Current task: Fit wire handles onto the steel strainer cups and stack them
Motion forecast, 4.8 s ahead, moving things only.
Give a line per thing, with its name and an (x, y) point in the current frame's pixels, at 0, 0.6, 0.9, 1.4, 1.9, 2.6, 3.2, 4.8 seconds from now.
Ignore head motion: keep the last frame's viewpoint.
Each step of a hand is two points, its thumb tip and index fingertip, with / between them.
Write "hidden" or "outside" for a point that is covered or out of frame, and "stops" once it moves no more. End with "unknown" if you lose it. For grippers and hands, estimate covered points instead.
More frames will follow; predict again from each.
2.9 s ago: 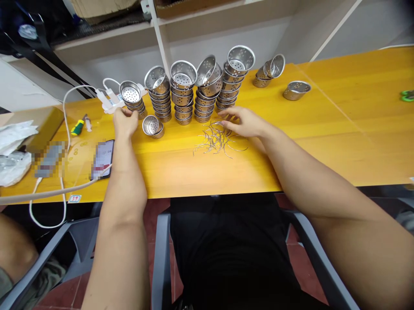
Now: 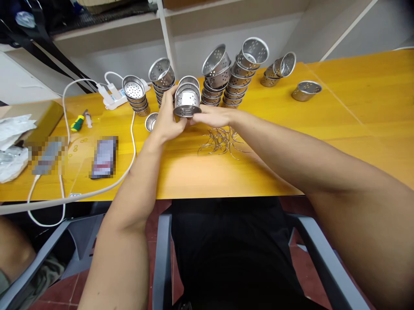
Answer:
stack of steel strainer cups: (187, 100) (201, 115) (206, 115) (218, 124) (264, 94) (258, 93) stops
stack of steel strainer cups: (162, 77) (162, 77) (162, 77) (162, 77) (162, 77) (162, 77) (169, 91) hidden
left hand: (187, 119)/(181, 87) (196, 119)/(193, 102) (207, 115)/(203, 98) (220, 118)/(210, 115) (208, 124)/(204, 119) (191, 119)/(188, 119) (187, 115)/(180, 118) (158, 102)/(154, 98)
right hand: (187, 124)/(187, 125) (198, 122)/(198, 143) (202, 122)/(213, 127) (214, 142)/(211, 112) (253, 101)/(268, 84) (251, 101)/(275, 72) (173, 111)/(159, 85) unknown

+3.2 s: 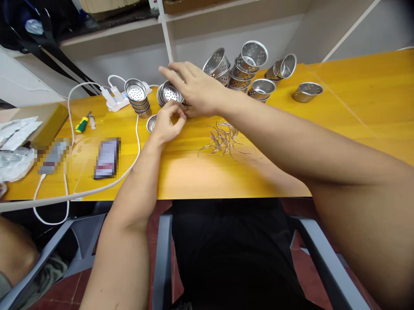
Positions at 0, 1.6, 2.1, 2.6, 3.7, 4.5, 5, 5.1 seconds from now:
perforated steel strainer cup: (152, 124) hidden hidden hidden (162, 115) (166, 108) (168, 106) (168, 106)
perforated steel strainer cup: (163, 131) (163, 131) (163, 131) (163, 131) (166, 122) (168, 116) hidden hidden
stack of steel strainer cups: (169, 93) hidden hidden (274, 65) stops
perforated steel strainer cup: (307, 91) (307, 91) (307, 91) (307, 91) (307, 91) (307, 91) (296, 92) (286, 97)
left hand: (187, 117)/(181, 120) (159, 104)/(156, 100) (160, 106)/(157, 101) (165, 106)/(160, 102) (171, 129)/(156, 108) (178, 119)/(158, 102) (192, 112)/(186, 110) (194, 115)/(188, 112)

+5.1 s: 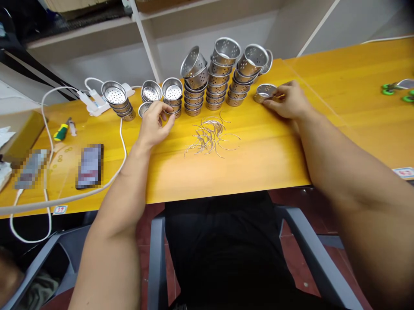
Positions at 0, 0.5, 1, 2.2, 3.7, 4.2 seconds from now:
perforated steel strainer cup: (265, 93) (274, 78) (201, 124) (184, 121) (256, 98) (256, 98)
left hand: (176, 116)/(171, 114) (174, 118)/(169, 121) (207, 142)/(204, 111) (190, 135)/(187, 112) (188, 132)/(189, 128) (190, 134)/(191, 128)
right hand: (262, 102)/(268, 97) (267, 95)/(270, 88) (206, 137)/(197, 126) (206, 139)/(211, 132) unknown

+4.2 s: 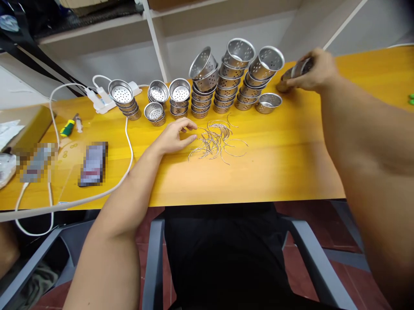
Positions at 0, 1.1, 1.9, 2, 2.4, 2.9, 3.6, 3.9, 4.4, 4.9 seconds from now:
perforated steel strainer cup: hidden (203, 124) (199, 125) (199, 126) (197, 120) (196, 124) (195, 123) (193, 123) (322, 20) (278, 88)
perforated steel strainer cup: hidden (195, 130) (191, 130) (191, 131) (187, 126) (187, 129) (187, 127) (185, 128) (187, 132) (187, 126)
perforated steel strainer cup: hidden (190, 131) (186, 131) (186, 131) (182, 128) (183, 129) (182, 128) (180, 129) (186, 138) (183, 129)
left hand: (195, 137)/(196, 131) (211, 138)/(202, 112) (206, 142)/(202, 112) (206, 142)/(202, 112) (201, 135)/(195, 108) (205, 139)/(201, 111) (202, 139)/(198, 109) (201, 137)/(193, 112) (202, 138)/(195, 118) (199, 143)/(186, 109)

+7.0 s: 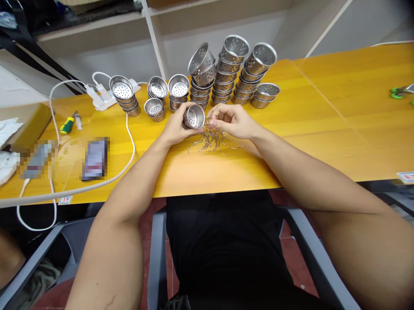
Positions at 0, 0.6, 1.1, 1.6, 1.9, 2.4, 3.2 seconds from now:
perforated steel strainer cup: (195, 116) (214, 96) (275, 80) (271, 83) stops
perforated steel strainer cup: (188, 121) (192, 130) (185, 129) (194, 120) (199, 130) (198, 127) (192, 116)
left hand: (206, 134)/(196, 107) (202, 123)/(199, 111) (185, 99)/(189, 116) (202, 142)/(192, 104) (206, 150)/(200, 116) (207, 147)/(199, 121) (202, 131)/(191, 109)
right hand: (207, 128)/(212, 124) (219, 113)/(219, 110) (271, 88)/(271, 86) unknown

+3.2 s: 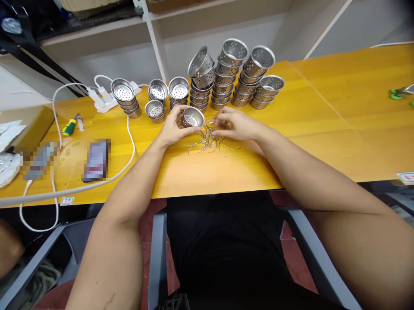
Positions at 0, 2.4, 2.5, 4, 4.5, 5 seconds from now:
perforated steel strainer cup: (154, 108) (152, 100) (157, 99) (189, 111) (187, 112) (185, 111)
perforated steel strainer cup: (192, 118) (276, 77) stops
thin curved wire handle: hidden hidden hidden (207, 124) (210, 114) (205, 102)
left hand: (201, 133)/(191, 111) (164, 109)/(143, 89) (173, 105)/(149, 83) (203, 124)/(186, 99) stops
right hand: (209, 135)/(213, 126) (290, 73)/(294, 49) (281, 71)/(283, 54) (207, 125)/(204, 126) (208, 118)/(212, 117) (203, 103)/(202, 103)

